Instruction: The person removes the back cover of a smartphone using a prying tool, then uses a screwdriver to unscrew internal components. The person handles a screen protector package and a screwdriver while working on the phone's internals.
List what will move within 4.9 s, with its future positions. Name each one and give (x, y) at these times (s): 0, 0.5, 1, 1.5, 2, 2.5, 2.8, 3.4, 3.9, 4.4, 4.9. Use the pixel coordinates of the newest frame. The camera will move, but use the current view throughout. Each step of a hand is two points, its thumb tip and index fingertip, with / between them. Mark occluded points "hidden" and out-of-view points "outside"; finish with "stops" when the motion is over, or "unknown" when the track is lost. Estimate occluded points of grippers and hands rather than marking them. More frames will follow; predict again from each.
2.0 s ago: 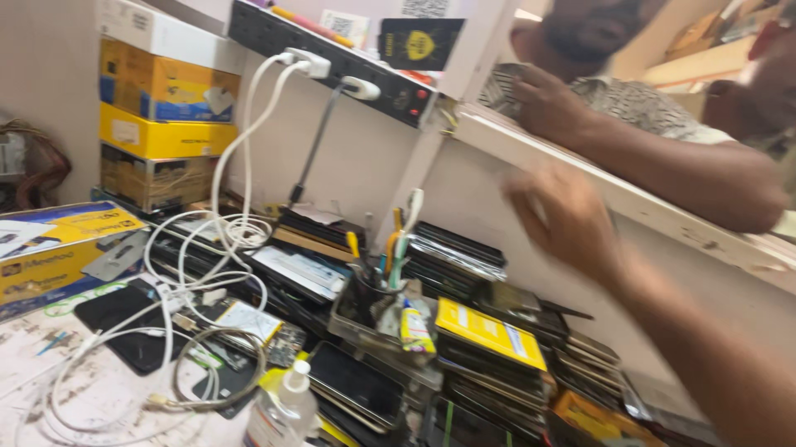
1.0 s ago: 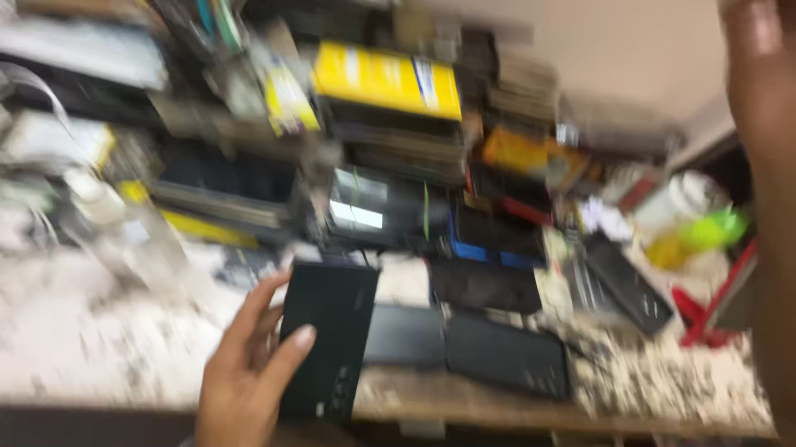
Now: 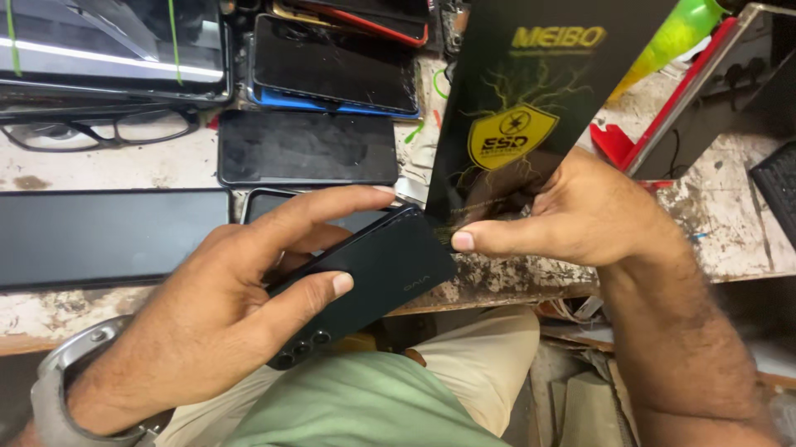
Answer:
blue Vivo smartphone: (361, 283) (360, 292) (356, 292) (254, 225) (336, 323) (270, 237) (283, 234) (357, 281) (316, 314) (178, 349) outside
dark Vivo phone back cover: (361, 286) (361, 295) (356, 294) (254, 225) (336, 323) (270, 237) (283, 234) (357, 281) (316, 314) (178, 349) outside
black and yellow MEIBO screen protector card: (522, 112) (496, 129) (482, 104) (515, 214) (536, 180) (578, 270) (554, 244) (531, 179) (448, 67) (268, 45) outside
left hand: (337, 287)/(381, 189) (337, 290)/(367, 192) (345, 277)/(375, 139) (200, 144)/(158, 116) (357, 216)/(358, 186) (233, 126)/(215, 97) (250, 132)/(232, 104) (349, 197)/(348, 176) (330, 201)/(335, 175) (178, 241)/(184, 206) outside
right hand: (470, 244)/(453, 211) (470, 257)/(439, 208) (463, 236)/(454, 183) (410, 293)/(416, 260) (414, 246)/(429, 222) (444, 289)/(459, 262) (424, 287)/(432, 270) (417, 243)/(421, 226) (397, 187)/(402, 145) (256, 208)/(264, 180) outside

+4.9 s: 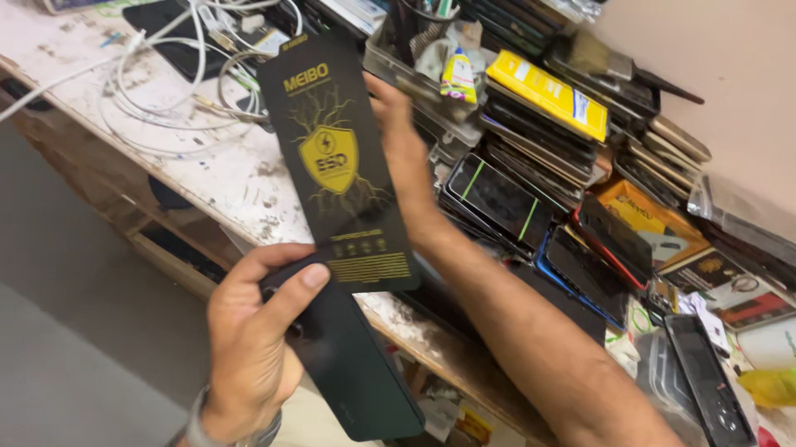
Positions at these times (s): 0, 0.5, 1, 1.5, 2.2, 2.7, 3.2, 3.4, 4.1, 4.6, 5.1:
blue Vivo smartphone: (346, 350) (323, 321) (386, 337) (300, 342) (322, 339) outside outside outside outside outside (559, 443)
dark Vivo phone back cover: (346, 350) (323, 321) (386, 337) (300, 342) (322, 339) outside outside outside outside outside (559, 443)
black and yellow MEIBO screen protector card: (336, 161) (349, 145) (461, 197) (334, 187) (372, 185) (661, 400) outside outside outside (609, 396) (732, 408)
clear spray bottle with white nozzle: (461, 165) (489, 141) (496, 347) (459, 177) (301, 161) (301, 161) hidden hidden hidden hidden hidden
left hand: (318, 273)/(312, 250) (319, 253)/(310, 234) (405, 275)/(397, 257) (301, 275)/(293, 257) (329, 278)/(322, 257) (509, 404)/(518, 394) (522, 397)/outside (527, 401)/outside (518, 398)/outside (518, 405)/outside (546, 356)/(597, 413)
right hand: (340, 142)/(345, 100) (536, 90)/(567, 42) (475, 364)/(486, 271) (444, 194)/(520, 114) (461, 173)/(441, 162) (553, 438)/(555, 435) outside outside outside outside/(598, 423) (623, 440)/(622, 425)

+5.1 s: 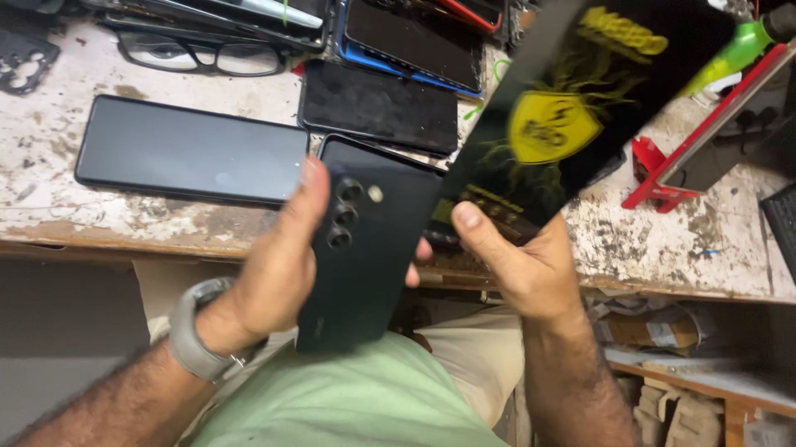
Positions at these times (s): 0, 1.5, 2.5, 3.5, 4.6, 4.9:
blue Vivo smartphone: (367, 255) (333, 139) (331, 120) (394, 179) (406, 159) (409, 172)
dark Vivo phone back cover: (367, 255) (333, 139) (331, 120) (394, 179) (406, 159) (409, 172)
black and yellow MEIBO screen protector card: (566, 118) (518, 201) (524, 227) (690, 152) (728, 225) (691, 239)
left hand: (310, 158)/(416, 198) (167, 116)/(337, 55) (158, 139)/(321, 52) (331, 122)/(357, 111) (343, 123)/(367, 83) (407, 268)/(371, 50)
right hand: (460, 212)/(457, 196) (411, 246)/(400, 263) (423, 239)/(401, 254) (500, 218)/(492, 244) (536, 191)/(523, 170) (525, 205)/(501, 189)

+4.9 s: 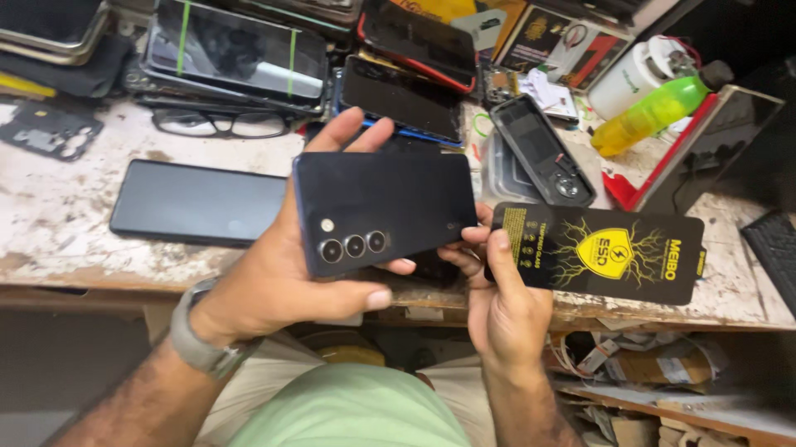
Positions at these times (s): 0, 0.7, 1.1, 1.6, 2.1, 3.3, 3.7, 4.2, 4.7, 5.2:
blue Vivo smartphone: (386, 211) (287, 193) (321, 218) (346, 203) (388, 239) (413, 270) (413, 273) (419, 277) (418, 271) (412, 269)
dark Vivo phone back cover: (386, 211) (287, 193) (321, 218) (346, 203) (388, 239) (411, 306) (415, 310) (415, 320) (413, 326) (406, 321)
black and yellow MEIBO screen protector card: (599, 253) (537, 227) (348, 156) stops
left hand: (386, 295)/(351, 114) (172, 137)/(327, 135) (212, 173)/(354, 159) (266, 242)/(385, 143) (309, 273)/(423, 163) (345, 355)/(448, 223) (350, 367)/(449, 229) (350, 375)/(454, 236) (360, 378)/(455, 232) (340, 366)/(453, 228)
right hand: (502, 239)/(480, 225) (490, 320)/(484, 275) (469, 232)/(478, 261) (422, 291)/(431, 245) (445, 276)/(448, 241) (445, 279)/(460, 253) (445, 292)/(460, 260) (436, 293)/(455, 272) (429, 308)/(443, 277) (422, 302)/(440, 281)

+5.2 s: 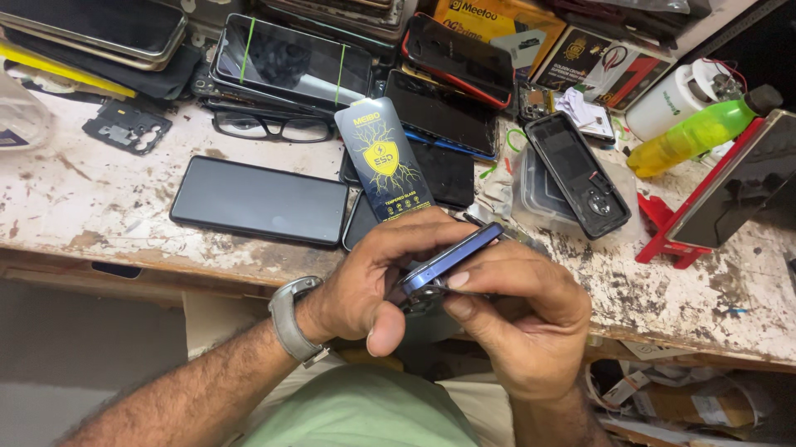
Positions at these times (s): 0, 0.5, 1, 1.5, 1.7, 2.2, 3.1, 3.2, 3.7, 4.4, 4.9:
blue Vivo smartphone: (442, 267) (445, 254) (443, 254) (436, 253) (436, 241) (431, 265) (382, 222) (352, 213) (253, 185) (289, 231) (300, 240)
dark Vivo phone back cover: (432, 320) (425, 308) (439, 313) (419, 315) (426, 309) (434, 330) (614, 339) (625, 314) (380, 243) (413, 220) (413, 220)
black and yellow MEIBO screen protector card: (383, 161) (383, 161) (383, 161) (383, 161) (383, 161) (383, 161) (383, 161) (383, 161) (383, 161) (375, 147) (414, 96)
left hand: (371, 348)/(483, 234) (386, 315)/(491, 228) (410, 306)/(488, 224) (384, 263)/(470, 233) (378, 259)/(466, 235) (374, 225)/(491, 215) (286, 161)/(431, 161) (247, 161)/(407, 158) (86, 148)/(300, 132) (157, 175)/(318, 149) (188, 194)/(346, 172)
right hand: (448, 304)/(467, 283) (453, 287)/(476, 278) (459, 282)/(470, 250) (441, 285)/(466, 277) (444, 283)/(469, 250) (480, 331)/(498, 307) (670, 319)/(741, 278) (667, 289)/(750, 261) (397, 253)/(377, 222) (368, 184)/(401, 114) (425, 71)/(431, 79)

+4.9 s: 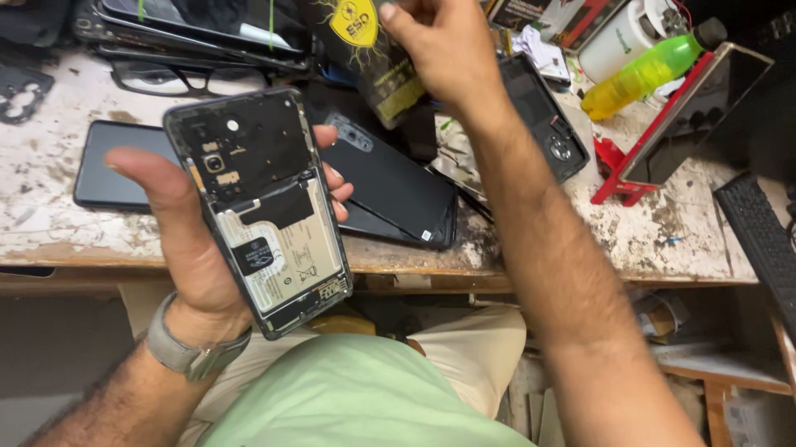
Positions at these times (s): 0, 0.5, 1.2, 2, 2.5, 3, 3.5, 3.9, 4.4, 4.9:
blue Vivo smartphone: (261, 211) (246, 202) (165, 181) (169, 211) (272, 201) (317, 280) (299, 256) (387, 139) (407, 147) (408, 158)
dark Vivo phone back cover: (386, 184) (386, 184) (386, 184) (386, 184) (388, 186) (382, 184) (388, 186) (451, 207) stops
black and yellow MEIBO screen protector card: (367, 37) (389, 79) stops
silver precision screwdriver: hidden hidden outside hidden hidden (426, 197) (427, 204) (541, 171) (553, 180) (494, 155)
left hand: (108, 165)/(304, 128) (76, 149)/(261, 91) (25, 194)/(238, 149) outside/(205, 130) (132, 170)/(301, 122) (196, 232)/(347, 199) (167, 197)/(334, 171) (286, 37)/(439, 73) (342, 44)/(458, 91) (353, 54)/(461, 106)
right hand: (379, 6)/(386, 15) (476, 114)/(483, 86) outside unknown

